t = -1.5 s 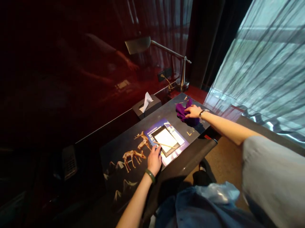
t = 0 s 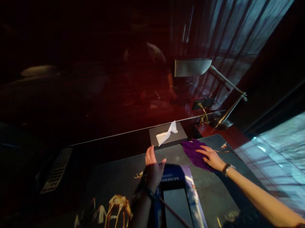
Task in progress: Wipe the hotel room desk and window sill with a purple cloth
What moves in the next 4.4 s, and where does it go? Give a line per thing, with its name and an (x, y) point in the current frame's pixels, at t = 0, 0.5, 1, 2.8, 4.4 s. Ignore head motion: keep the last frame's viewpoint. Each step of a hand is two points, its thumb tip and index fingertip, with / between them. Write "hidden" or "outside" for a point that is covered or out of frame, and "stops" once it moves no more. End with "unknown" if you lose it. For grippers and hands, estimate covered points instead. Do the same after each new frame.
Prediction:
purple cloth: (196, 153) (212, 149) (212, 149) hidden (299, 167)
dark tissue box: (168, 136) (168, 136) (168, 136) (151, 132) (174, 128)
white tissue: (167, 133) (160, 128) (159, 130) (154, 127) (154, 127)
left hand: (163, 160)/(154, 148) (156, 123)/(153, 125) (156, 124)/(152, 121) (140, 131)/(134, 128) (206, 151)/(191, 144)
right hand: (202, 159)/(194, 152) (165, 136)/(163, 127) (164, 133)/(166, 135) unknown

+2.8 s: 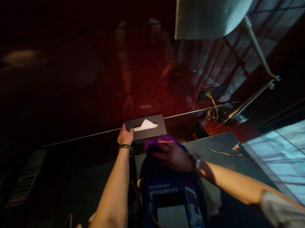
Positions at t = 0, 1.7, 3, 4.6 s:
purple cloth: hidden outside (257, 111) hidden
dark tissue box: (145, 129) (173, 127) (173, 127) hidden
left hand: (131, 129)/(123, 125) (214, 157)/(194, 146) (206, 156)/(195, 148) unknown

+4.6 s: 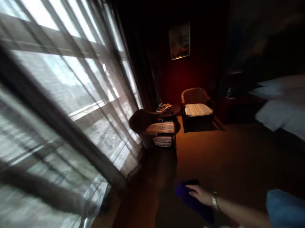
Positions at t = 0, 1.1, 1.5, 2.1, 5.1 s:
purple cloth: (192, 197) hidden hidden (239, 95) (248, 100)

